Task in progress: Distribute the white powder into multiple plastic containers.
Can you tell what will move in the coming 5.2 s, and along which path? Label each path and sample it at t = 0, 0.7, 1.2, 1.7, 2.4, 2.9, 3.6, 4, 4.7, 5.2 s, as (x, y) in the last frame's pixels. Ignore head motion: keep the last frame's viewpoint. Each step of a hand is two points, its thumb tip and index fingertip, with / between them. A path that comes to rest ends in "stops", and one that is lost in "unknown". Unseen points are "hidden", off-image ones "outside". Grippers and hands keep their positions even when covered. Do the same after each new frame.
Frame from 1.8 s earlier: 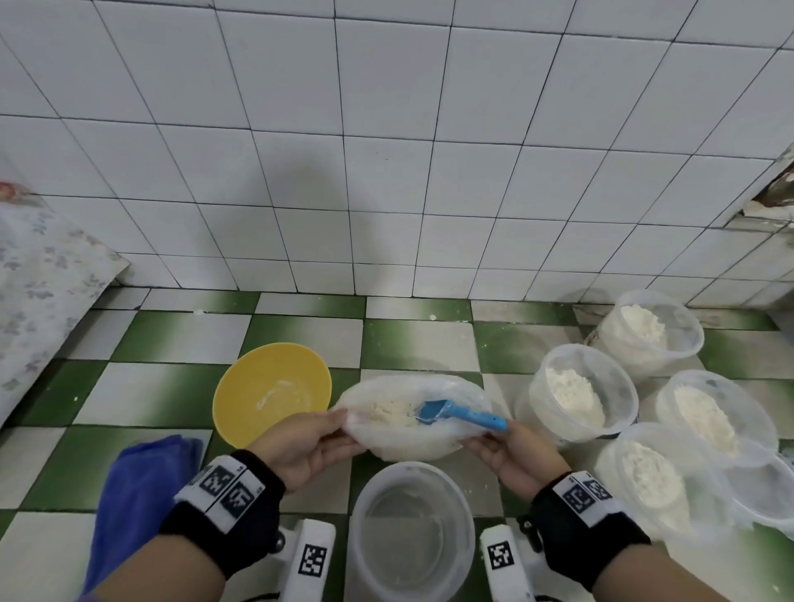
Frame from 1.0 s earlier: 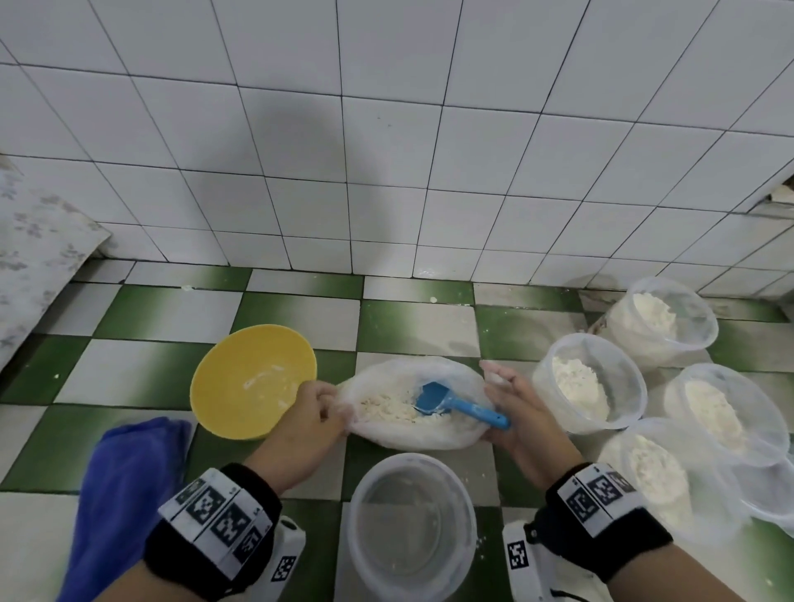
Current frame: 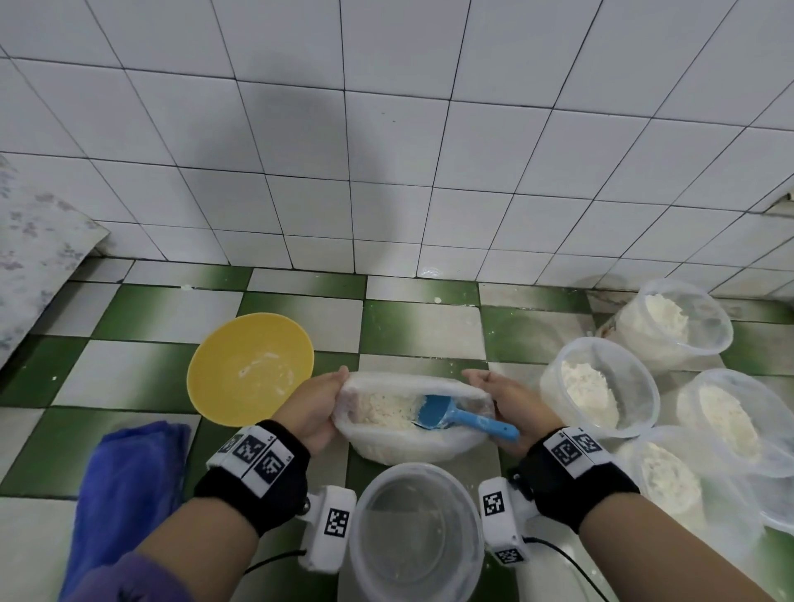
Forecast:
plastic bag of white powder: (409, 417) (406, 417) (402, 417) (399, 418) (401, 417) (395, 414) (393, 420) stops
blue plastic scoop: (448, 415) (447, 412) (442, 410) (442, 413) (445, 416) (425, 416) (435, 415) (438, 414) (454, 414) (468, 535)
left hand: (345, 370)/(364, 388) (353, 443)/(357, 437) (346, 441)/(362, 423) (356, 442)/(366, 440) (351, 422)/(357, 419) (352, 413)/(359, 416) (335, 408)/(340, 426) (333, 414)/(343, 428) (332, 412)/(340, 427) (330, 416)/(335, 434)
right hand: (471, 379)/(459, 380) (484, 428)/(467, 421) (455, 420)/(441, 409) (457, 416)/(470, 410) (471, 415)/(459, 416) (447, 415)/(433, 417) (468, 412)/(456, 415) (477, 412)/(463, 413) (510, 411)/(488, 416) (520, 520)/(500, 529)

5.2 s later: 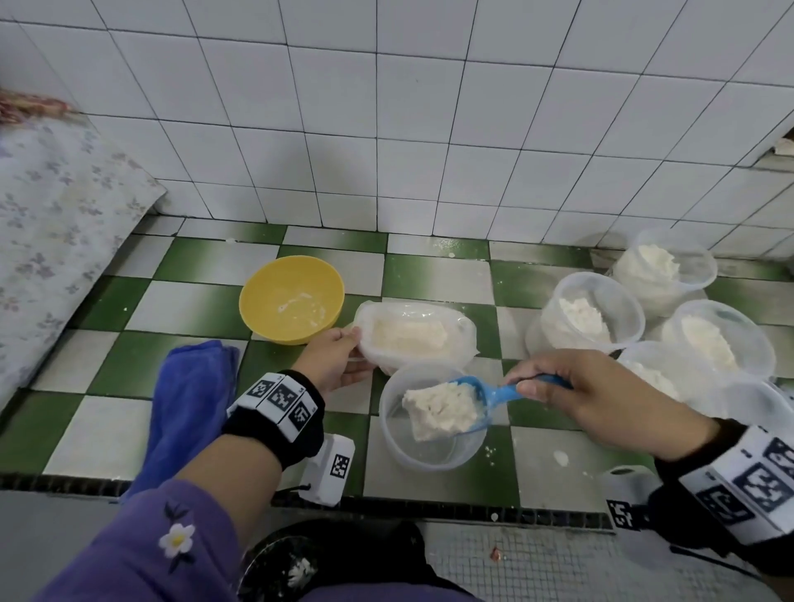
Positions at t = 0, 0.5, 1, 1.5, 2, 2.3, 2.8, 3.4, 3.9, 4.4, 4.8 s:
blue plastic scoop: (474, 401) (445, 398) (474, 366) (448, 314) (430, 333) (424, 336) (440, 333) (473, 332) (473, 396) (459, 421) (462, 412)
right hand: (516, 389)/(500, 395) (510, 398)/(474, 398) (535, 361)/(534, 389) (501, 360)/(479, 335) (460, 334)/(449, 329) (448, 338)/(436, 340) (472, 337)/(456, 336) (521, 333)/(505, 345) (506, 397)/(480, 389) (519, 429)/(487, 420) (538, 431)/(501, 409)

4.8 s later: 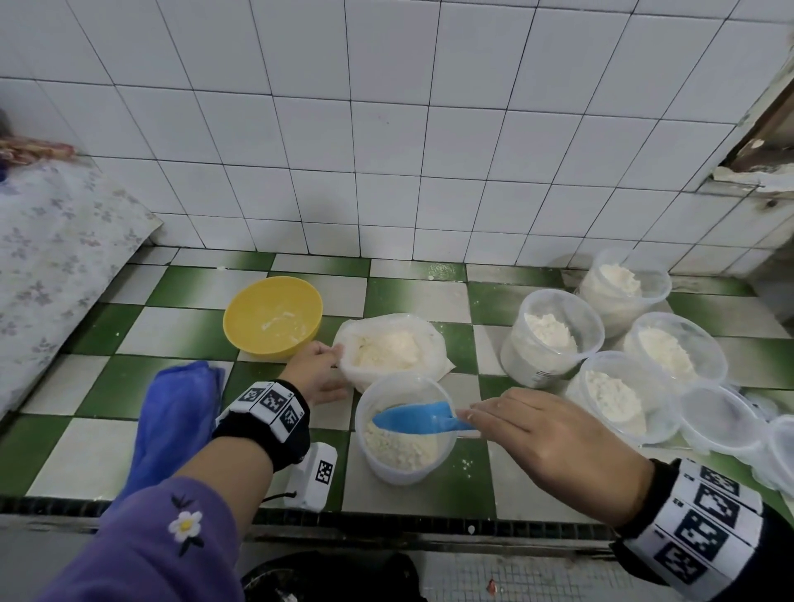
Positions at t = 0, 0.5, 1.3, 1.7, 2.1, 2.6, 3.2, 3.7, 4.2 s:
blue plastic scoop: (428, 418) (444, 331) (429, 331) (430, 345) (421, 356) (414, 349) (411, 346) (423, 339) (433, 332)
left hand: (344, 350)/(339, 361) (358, 362)/(350, 367) (375, 358)/(358, 355) (373, 353)/(366, 362) (367, 351)/(369, 360) (358, 333)/(356, 343) (356, 330)/(361, 349) (347, 328)/(351, 340) (346, 330)/(350, 340)
right hand: (498, 433)/(464, 414) (505, 336)/(480, 322) (450, 323)/(438, 316) (466, 341)/(445, 342) (444, 358)/(433, 358) (435, 352)/(425, 350) (437, 350)/(424, 347) (452, 345)/(438, 343) (469, 335)/(451, 331)

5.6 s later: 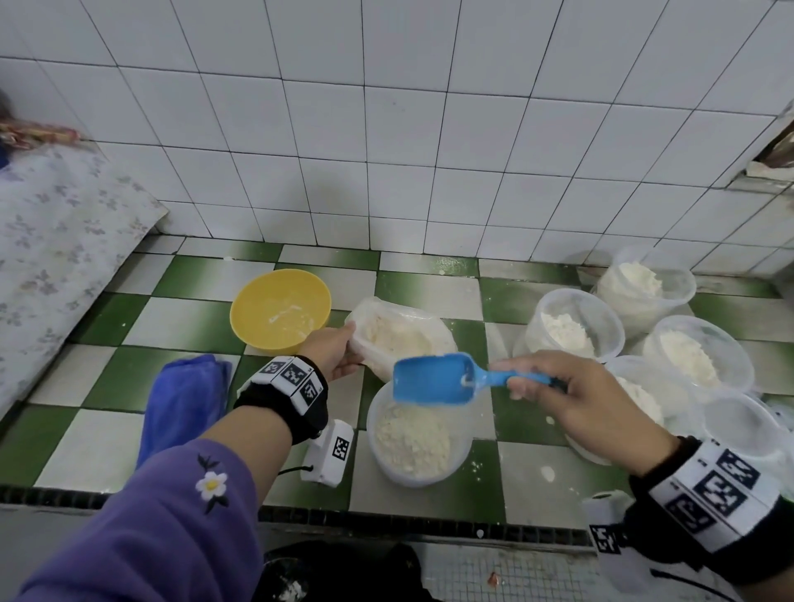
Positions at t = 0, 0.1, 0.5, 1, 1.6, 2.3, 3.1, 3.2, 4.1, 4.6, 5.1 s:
blue plastic scoop: (454, 379) (460, 351) (436, 328) (436, 323) (436, 340) (428, 349) (462, 359) (461, 379) (463, 378) (433, 330) (435, 331)
left hand: (353, 326)/(360, 340) (356, 322)/(362, 333) (375, 305)/(372, 333) (374, 304)/(379, 325) (371, 295)/(382, 304) (368, 304)/(378, 320) (362, 331)/(365, 339) (361, 333)/(365, 341) (374, 349)/(371, 352) (363, 341)/(367, 342) (397, 342)/(377, 355)
right hand: (508, 383)/(489, 374) (510, 355)/(496, 352) (476, 370)/(461, 355) (463, 334)/(453, 324) (470, 342)/(450, 338) (455, 357)/(444, 355) (507, 360)/(490, 359) (509, 375)/(489, 376) (526, 390)/(505, 372) (459, 339)/(449, 331) (458, 330)/(451, 332)

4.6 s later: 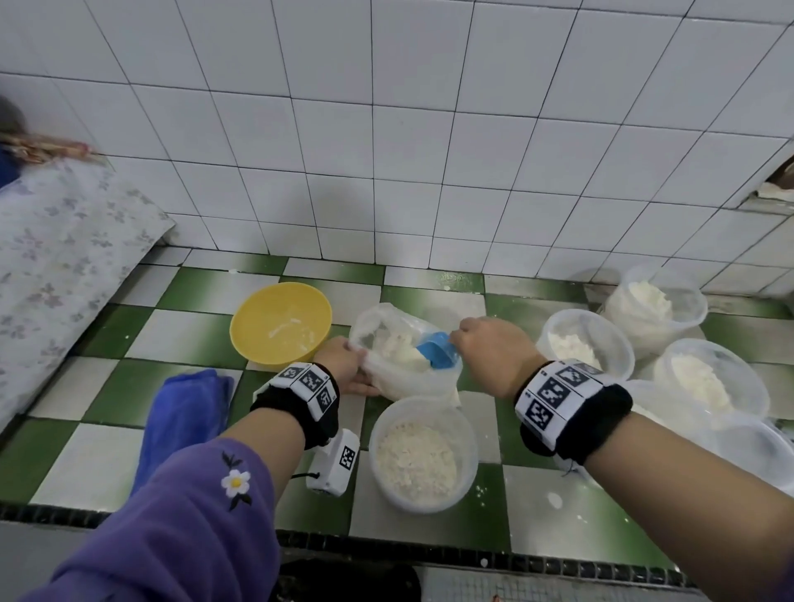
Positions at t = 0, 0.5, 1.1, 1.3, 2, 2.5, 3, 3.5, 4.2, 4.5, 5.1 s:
blue plastic scoop: (438, 350) (440, 350) (433, 349) (433, 334) (442, 338) (437, 361) (431, 370) (449, 358) (439, 436) (446, 433) (430, 340)
left hand: (366, 359)/(370, 359) (401, 360)/(380, 372) (393, 358)/(373, 371) (376, 380)/(372, 387) (365, 381)/(362, 376) (366, 371)/(373, 367) (361, 370)/(374, 364) (372, 341)/(368, 352) (373, 342)/(368, 353) (373, 344)/(371, 356) (373, 365)/(371, 381)
right hand: (465, 360)/(454, 351) (464, 351)/(457, 352) (461, 356)/(447, 353) (459, 348)/(444, 342) (477, 349)/(460, 336) (466, 358)/(454, 362) (462, 377)/(448, 376) (486, 366)/(468, 363) (509, 451)/(467, 437) (527, 446)/(482, 433) (473, 370)/(444, 341)

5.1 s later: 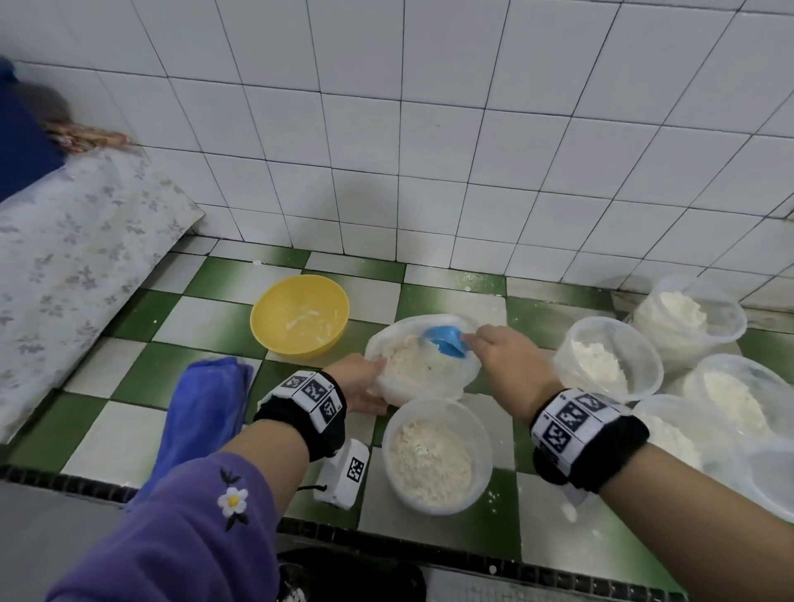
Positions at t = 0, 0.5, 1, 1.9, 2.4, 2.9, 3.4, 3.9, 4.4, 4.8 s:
plastic bag of white powder: (422, 360) (425, 353) (425, 360) (415, 360) (413, 361) (412, 360) (412, 357) (413, 356) (414, 357) (408, 350)
blue plastic scoop: (448, 340) (436, 361) (458, 363) (435, 366) (445, 362) (467, 360) (475, 431) (474, 426) (434, 335) (424, 339)
left hand: (389, 362)/(387, 378) (378, 318)/(381, 346) (376, 318)/(380, 338) (373, 313)/(367, 332) (369, 314)/(361, 335) (371, 317)/(367, 342) (355, 313)/(372, 346) (366, 324)/(373, 348) (365, 323)/(370, 338) (362, 315)/(366, 329)
right hand: (490, 373)/(462, 342) (488, 384)/(456, 370) (494, 357)/(476, 362) (464, 372)/(449, 370) (483, 377)/(464, 369) (518, 373)/(493, 364) (531, 445)/(490, 434) (554, 445)/(516, 428) (487, 368)/(454, 347) (477, 369)/(453, 356)

